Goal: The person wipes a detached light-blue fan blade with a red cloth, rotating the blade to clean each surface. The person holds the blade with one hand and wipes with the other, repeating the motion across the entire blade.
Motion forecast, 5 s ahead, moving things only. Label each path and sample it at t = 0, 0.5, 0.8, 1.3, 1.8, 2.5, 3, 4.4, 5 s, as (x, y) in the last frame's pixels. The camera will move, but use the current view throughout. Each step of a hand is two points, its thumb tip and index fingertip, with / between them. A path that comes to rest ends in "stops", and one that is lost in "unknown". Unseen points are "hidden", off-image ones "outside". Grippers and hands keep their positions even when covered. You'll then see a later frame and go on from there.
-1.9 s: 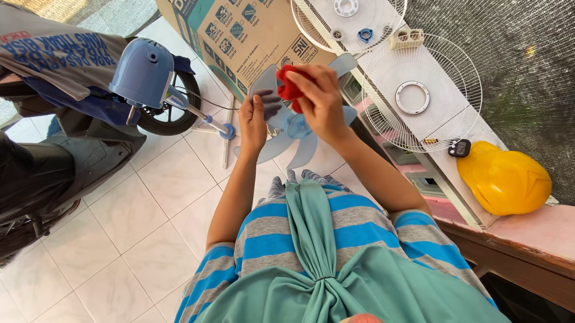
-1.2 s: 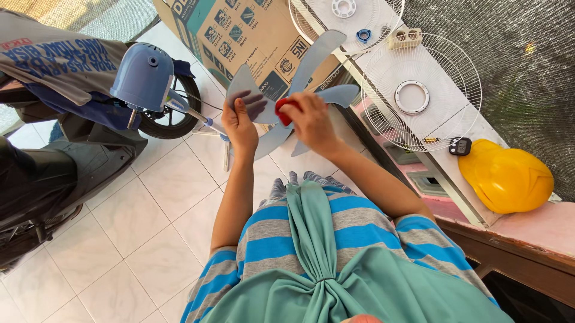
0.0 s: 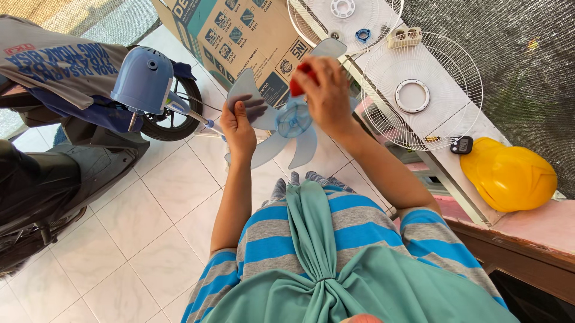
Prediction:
light-blue fan blade: (293, 118) (286, 122) (285, 123) (293, 129) (293, 128) (290, 133) (287, 120) (292, 65) (298, 46)
red cloth: (301, 78) (321, 66) (323, 77) (298, 97) (314, 75) (283, 91) (319, 74) (322, 134) (302, 96)
left hand: (239, 101)/(249, 97) (240, 105)/(248, 101) (231, 102)/(234, 97) (281, 110)/(284, 100) (266, 102)/(272, 95) (264, 105)/(270, 98) (245, 97)/(250, 91) (278, 106)/(284, 92) (285, 107)/(288, 92)
right hand: (308, 91)/(296, 73) (327, 73)/(317, 61) (332, 78)/(320, 63) (309, 95)/(293, 84) (319, 74)/(320, 59) (294, 92)/(286, 76) (324, 88)/(322, 62) (334, 135)/(316, 123) (304, 96)/(299, 81)

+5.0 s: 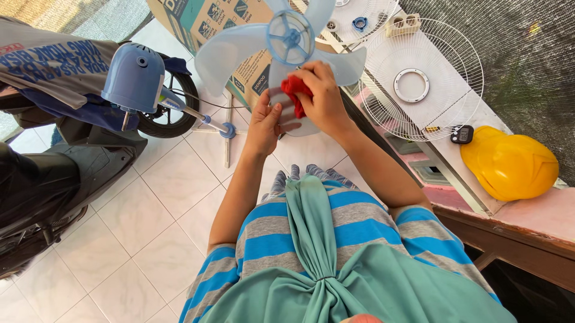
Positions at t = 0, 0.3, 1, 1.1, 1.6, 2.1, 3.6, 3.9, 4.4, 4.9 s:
light-blue fan blade: (290, 39) (277, 46) (281, 48) (266, 43) (290, 42) (287, 57) (272, 78) (268, 77) (261, 80) (269, 89)
red cloth: (296, 91) (287, 125) (277, 100) (282, 119) (298, 105) (296, 115) (306, 87) (298, 100) (323, 88) (345, 75)
left hand: (279, 103)/(282, 87) (268, 100)/(273, 83) (269, 99)/(273, 83) (258, 96)/(262, 78) (266, 99)/(276, 93) (271, 92)/(268, 83) (264, 97)/(268, 93) (260, 97)/(265, 93) (252, 100)/(256, 95) (260, 106)/(262, 99)
right hand: (298, 91)/(292, 76) (294, 125)/(284, 111) (281, 105)/(277, 91) (284, 119)/(281, 106) (293, 103)/(294, 89) (291, 115)/(294, 101) (305, 82)/(314, 73) (300, 100)/(304, 84) (323, 86)/(329, 75) (345, 68)/(352, 57)

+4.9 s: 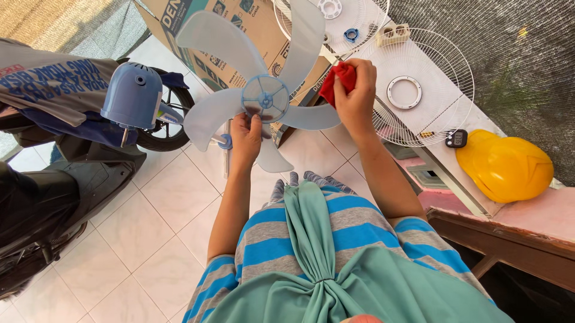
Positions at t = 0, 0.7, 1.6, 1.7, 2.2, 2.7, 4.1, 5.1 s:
light-blue fan blade: (265, 99) (275, 112) (280, 124) (278, 122) (283, 124) (287, 129) (283, 125) (291, 136)
red cloth: (338, 83) (317, 85) (338, 63) (321, 85) (343, 66) (294, 118) (275, 79) (308, 55)
left hand: (257, 116)/(258, 108) (263, 126)/(266, 124) (266, 136)/(268, 133) (264, 135)/(267, 132) (268, 134)/(269, 130) (273, 138)/(272, 135) (272, 139)/(267, 132) (278, 146)/(274, 140)
right hand: (337, 76)/(344, 65) (323, 89)/(318, 70) (337, 63)/(339, 49) (322, 87)/(322, 74) (341, 63)/(346, 51) (299, 120)/(285, 106) (282, 83)/(271, 63) (303, 47)/(307, 40)

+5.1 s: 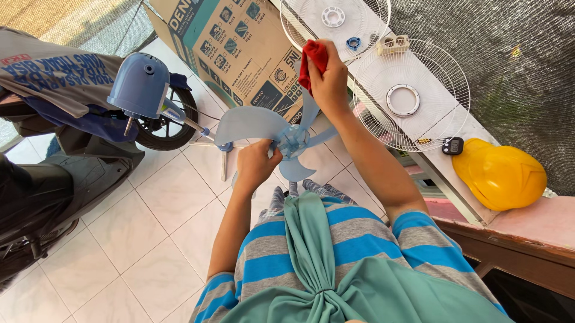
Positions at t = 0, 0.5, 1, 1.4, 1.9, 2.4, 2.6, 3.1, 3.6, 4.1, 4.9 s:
light-blue fan blade: (292, 141) (284, 129) (283, 126) (285, 135) (281, 136) (285, 141) (285, 140) (286, 138) (282, 135) (284, 103) (257, 70)
red cloth: (313, 63) (313, 108) (335, 100) (275, 120) (283, 123) (256, 73) (244, 93) (291, 68) (302, 85) (308, 106) (328, 94)
left hand: (279, 151)/(275, 145) (272, 134)/(266, 131) (267, 127)/(264, 119) (275, 133)/(274, 121) (268, 129)/(268, 123) (274, 135)/(275, 132) (273, 135)/(275, 129) (275, 134)/(276, 125) (270, 129)/(270, 122) (248, 119)/(255, 116) (273, 136)/(272, 112)
right hand: (309, 54)/(312, 48) (308, 98)/(311, 90) (333, 91)/(339, 80) (283, 120)/(276, 106) (290, 129)/(285, 113) (260, 77)/(255, 53) (254, 99)/(239, 77) (285, 70)/(287, 54) (299, 83)/(300, 71) (308, 108)/(303, 99) (317, 107)/(337, 75)

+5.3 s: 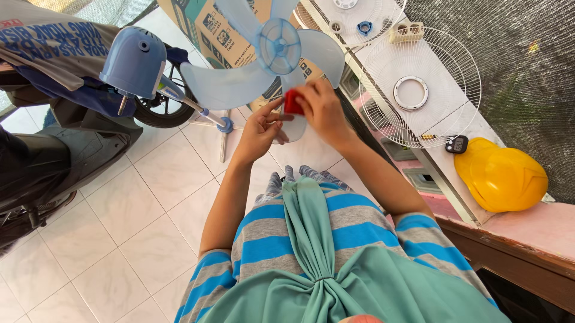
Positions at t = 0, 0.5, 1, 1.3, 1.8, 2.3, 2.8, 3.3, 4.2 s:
light-blue fan blade: (279, 47) (256, 50) (288, 60) (279, 79) (289, 87) (291, 90) (285, 88) (292, 94) (291, 102)
red cloth: (294, 101) (284, 123) (305, 96) (300, 113) (295, 96) (295, 90) (299, 91) (294, 78) (297, 63)
left hand: (278, 124)/(281, 98) (271, 118)/(269, 94) (279, 118)/(276, 98) (251, 99)/(256, 83) (260, 104)/(265, 90) (263, 106)/(267, 90) (261, 105)/(264, 88) (269, 107)/(275, 92) (264, 114)/(272, 99)
right hand: (298, 98)/(295, 87) (285, 134)/(285, 118) (302, 101)/(307, 87) (298, 120)/(300, 103) (292, 106)/(295, 86) (296, 99)/(294, 91) (300, 96)/(298, 80) (294, 85)/(295, 70) (306, 71)/(299, 56)

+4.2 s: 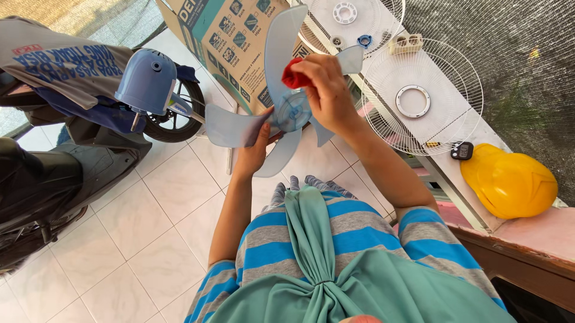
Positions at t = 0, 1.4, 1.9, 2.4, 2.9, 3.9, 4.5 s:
light-blue fan blade: (292, 111) (290, 114) (298, 119) (292, 115) (292, 118) (285, 103) (272, 89)
red cloth: (296, 74) (292, 103) (294, 44) (355, 30) (374, 61) (355, 60) (327, 106)
left hand: (265, 124)/(273, 109) (271, 127)/(279, 116) (274, 131)/(279, 117) (265, 126)/(271, 113) (262, 132)/(269, 117) (256, 119)/(261, 103) (243, 112)/(246, 94)
right hand: (304, 82)/(297, 69) (294, 117)/(280, 113) (301, 50)/(300, 27) (348, 38)/(352, 22) (369, 62)/(384, 48) (354, 62)/(364, 42) (334, 111)/(336, 85)

